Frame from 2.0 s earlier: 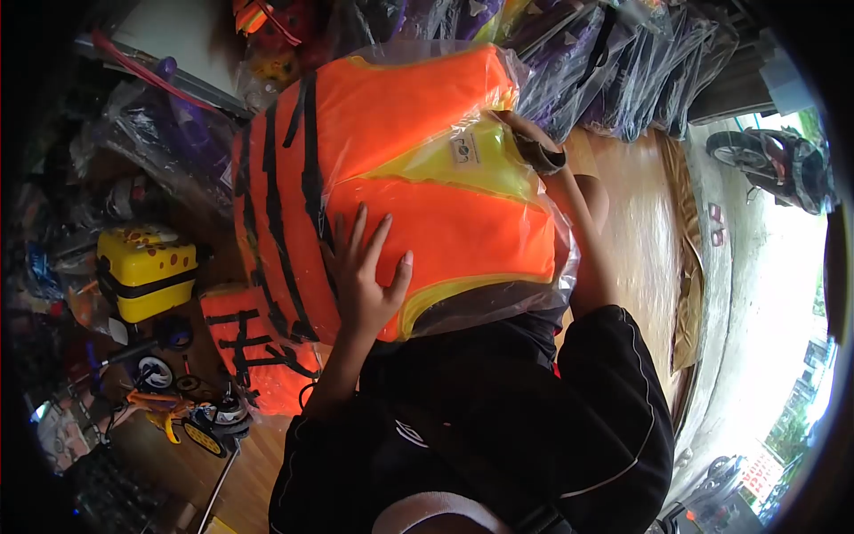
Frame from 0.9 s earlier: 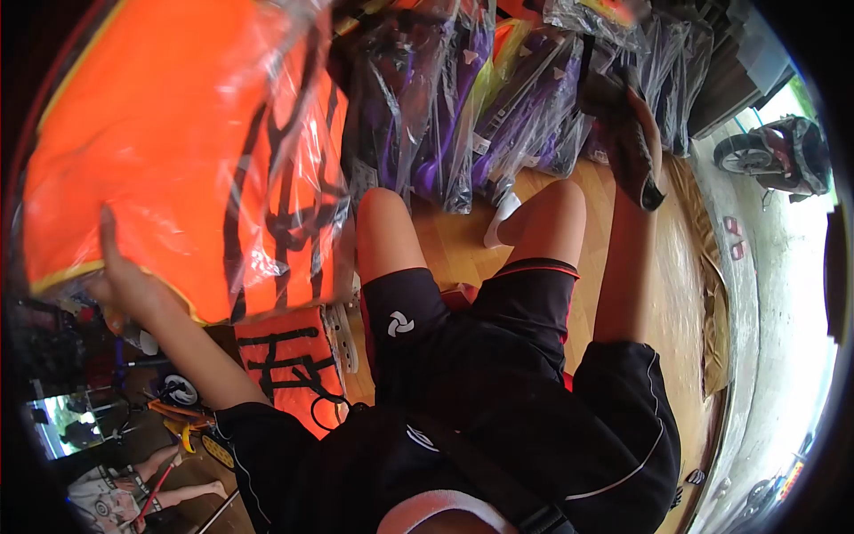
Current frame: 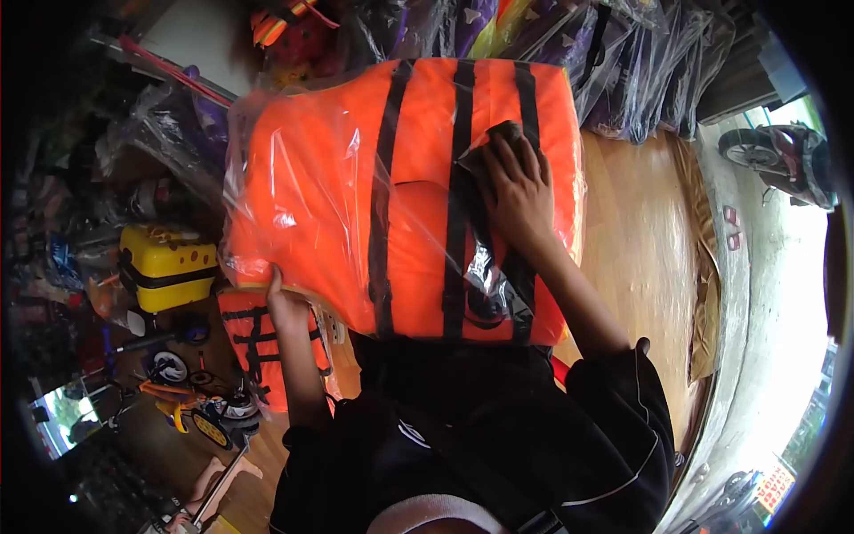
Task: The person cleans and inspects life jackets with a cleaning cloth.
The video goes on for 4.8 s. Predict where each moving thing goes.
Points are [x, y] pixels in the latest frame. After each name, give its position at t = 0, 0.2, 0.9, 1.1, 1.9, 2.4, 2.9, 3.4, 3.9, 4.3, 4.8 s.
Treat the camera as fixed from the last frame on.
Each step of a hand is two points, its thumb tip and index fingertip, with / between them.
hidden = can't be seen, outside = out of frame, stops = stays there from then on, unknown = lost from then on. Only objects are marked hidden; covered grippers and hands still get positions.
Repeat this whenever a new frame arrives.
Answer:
orange life jacket in plastic wrap: [407, 200] [407, 202] [392, 203] [395, 205] [384, 206] [374, 212] [374, 210] [336, 213] [348, 208] [360, 188] [326, 230]
dark cleaning cloth: [491, 150] [484, 159] [425, 157] [428, 104] [406, 162] [359, 130] [279, 182] [287, 137] [286, 278] [293, 233] [294, 148]
left hand: [269, 267]/[280, 253] [247, 305]/[242, 296] [478, 283]/[436, 211] [476, 278]/[432, 210] [476, 281]/[440, 220] [475, 282]/[433, 217] [477, 282]/[444, 222] [473, 281]/[431, 211] [482, 277]/[445, 217] [477, 284]/[444, 223] [465, 277]/[422, 214]
right hand: [491, 178]/[500, 149] [483, 197]/[480, 162] [453, 183]/[430, 154] [436, 126]/[422, 104] [419, 186]/[405, 161] [362, 143]/[343, 128] [290, 192]/[277, 184] [256, 127]/[266, 122] [305, 276]/[288, 279] [293, 232]/[296, 230] [265, 134]/[256, 122]

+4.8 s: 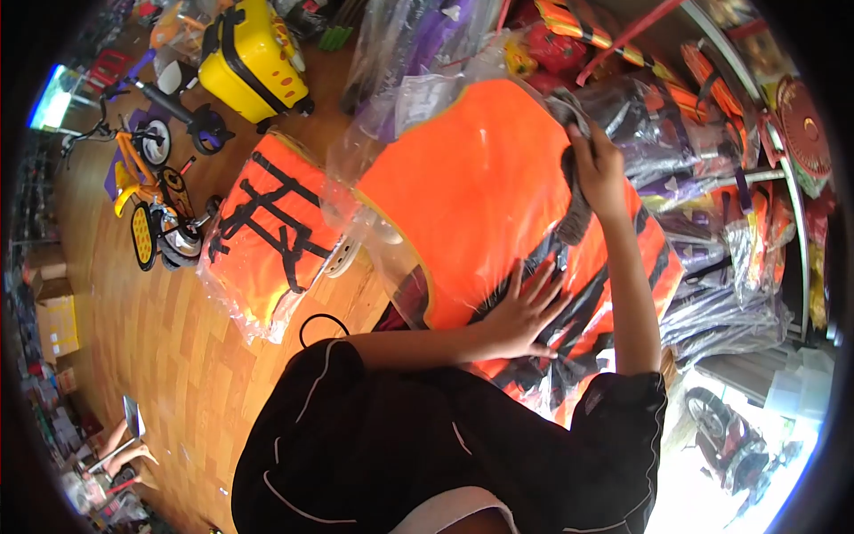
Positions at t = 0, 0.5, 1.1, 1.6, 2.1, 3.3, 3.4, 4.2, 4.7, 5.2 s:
orange life jacket in plastic wrap: [514, 234] [538, 268] [539, 290] [548, 283] [556, 297] [558, 297] [573, 303] [542, 268] [552, 270] [550, 273]
dark cleaning cloth: [574, 167] [479, 255] [528, 368] [557, 371] [613, 316] [647, 414] [663, 386] [652, 313] [619, 371] [640, 319]
left hand: [554, 356]/[572, 294] [497, 201]/[487, 161] unknown
right hand: [572, 131]/[572, 111] [502, 270]/[487, 244] [535, 386]/[519, 369] [505, 398]/[495, 378] [600, 347]/[608, 320] [665, 404]/[664, 395] [687, 375]/[682, 367] [649, 316]/[651, 303] [634, 358]/[636, 347] [669, 285]/[651, 282]

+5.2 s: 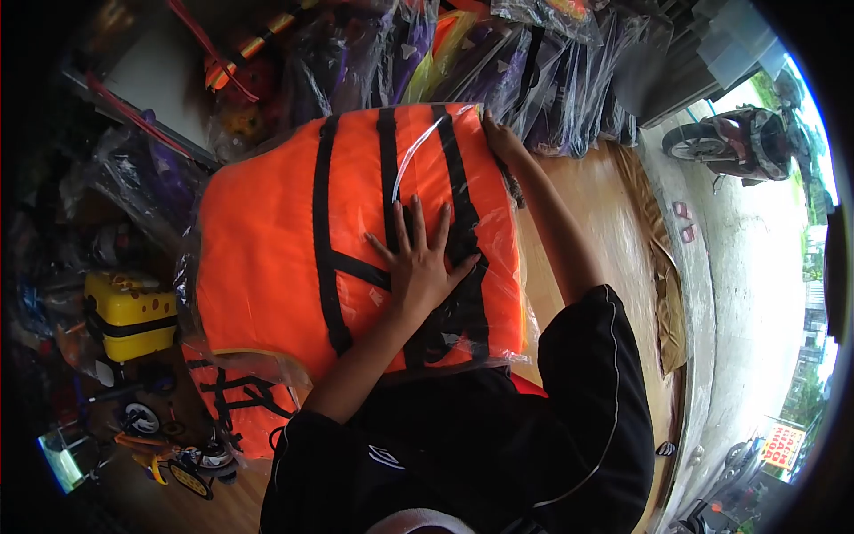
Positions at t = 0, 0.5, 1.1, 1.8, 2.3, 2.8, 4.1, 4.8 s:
orange life jacket in plastic wrap: [363, 243] [361, 236] [347, 250] [300, 279] [328, 254] [296, 257] [275, 249] [291, 279]
dark cleaning cloth: [504, 167] [526, 269] [545, 366] [373, 139] [417, 129] [425, 108] [291, 48] [568, 244]
left hand: [475, 259]/[446, 206] [470, 262]/[441, 209] [470, 258]/[437, 207] [461, 281]/[432, 236] unknown
right hand: [487, 115]/[479, 131] [520, 211]/[509, 243] [520, 315]/[531, 342] [363, 167]/[362, 136] [386, 110]/[410, 110] [404, 79]/[426, 83] [282, 19]/[297, 45] [565, 193]/[548, 205]

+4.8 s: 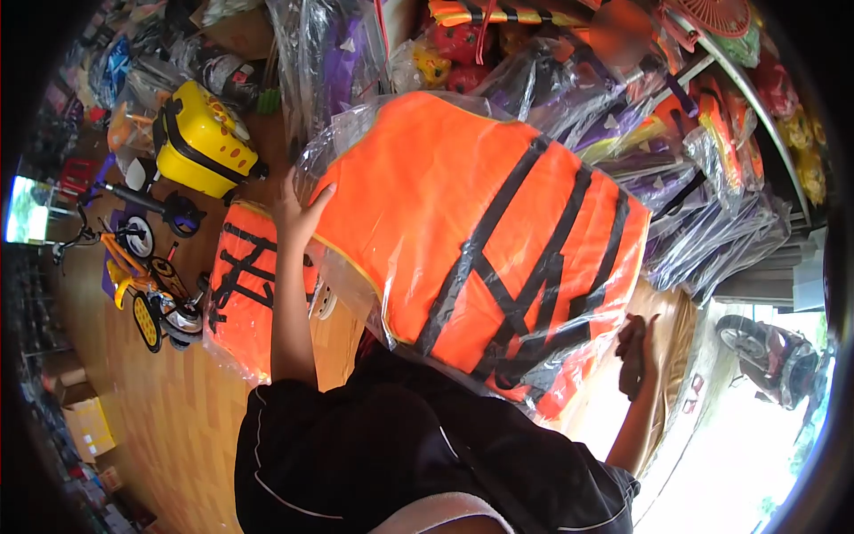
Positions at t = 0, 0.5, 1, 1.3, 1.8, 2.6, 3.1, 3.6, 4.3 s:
orange life jacket in plastic wrap: [478, 243] [467, 249] [316, 258] [198, 319] [203, 349] [265, 282] [257, 276] [248, 269] [248, 269]
dark cleaning cloth: [631, 354] [623, 312] [608, 257] [584, 247] [607, 256] [597, 255] [594, 274] [598, 273] [508, 252]
left hand: [330, 185]/[307, 167] [319, 224]/[315, 218] [152, 391]/[146, 363] [151, 465]/[144, 447] [166, 443]/[161, 429] [257, 374]/[249, 395] [284, 299]/[275, 301] [401, 160]/[389, 157] [455, 284]/[457, 261]
right hand: [656, 317]/[635, 316] [609, 294]/[596, 287] [645, 216]/[607, 197] [608, 201]/[582, 199] [627, 210]/[602, 210] [612, 214]/[595, 219] [614, 227]/[614, 243] [607, 228]/[609, 246] [494, 257]/[500, 251]

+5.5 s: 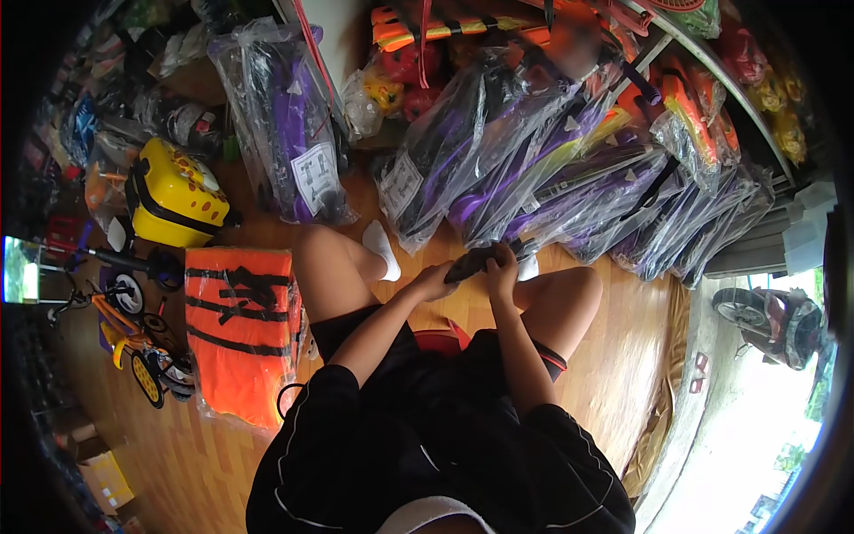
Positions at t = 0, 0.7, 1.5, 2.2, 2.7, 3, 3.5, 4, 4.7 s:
dark cleaning cloth: [476, 260] [461, 266] [457, 220] [457, 223] [467, 239] [475, 242] [472, 252] [462, 258] [469, 254]
orange life jacket in plastic wrap: [447, 27] [447, 27] [447, 22] [449, 20] [442, 19] [448, 17] [443, 40] [447, 63] [453, 70]
left hand: [458, 285]/[455, 273] [471, 281]/[473, 268] [421, 43]/[426, 16] [435, 13]/[441, 3] [467, 7]/outside [457, 6]/outside [470, 49]/[475, 29] [496, 118]/[496, 96] [365, 96]/[393, 96]
right hand: [490, 258]/[494, 242] [463, 265]/[456, 261] [469, 235]/[465, 226] [470, 241]/[467, 229] [478, 243]/[476, 236] [482, 246]/[482, 241] [494, 243]/[492, 240] [491, 226]/[481, 228] [483, 228]/[479, 229]

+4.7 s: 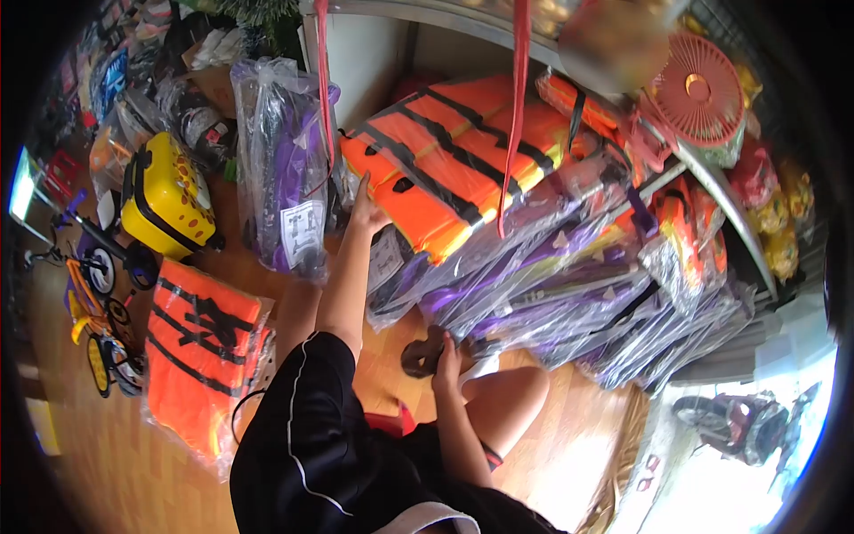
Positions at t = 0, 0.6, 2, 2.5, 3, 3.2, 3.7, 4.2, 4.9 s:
dark cleaning cloth: [430, 354] [415, 349] [526, 391] [498, 358] [517, 368] [500, 358] [537, 388] [537, 382] [416, 228]
orange life jacket in plastic wrap: [460, 158] [463, 158] [295, 338] [305, 270] [299, 258] [304, 289] [298, 310] [381, 243] [375, 225]
left hand: [365, 172]/[393, 177] [392, 195]/[411, 176] [209, 316]/[235, 284] [220, 278]/[248, 255] [217, 272]/[241, 257] [214, 278]/[230, 260] [215, 329]/[234, 306] [285, 280]/[303, 258] [336, 292]/[343, 271]
right hand: [448, 333]/[444, 331] [431, 332]/[427, 332] [572, 389]/[553, 361] [599, 384]/[581, 338] [573, 371]/[554, 339] [576, 377]/[562, 343] [596, 404]/[583, 368] [590, 394]/[566, 351] [399, 221]/[395, 191]

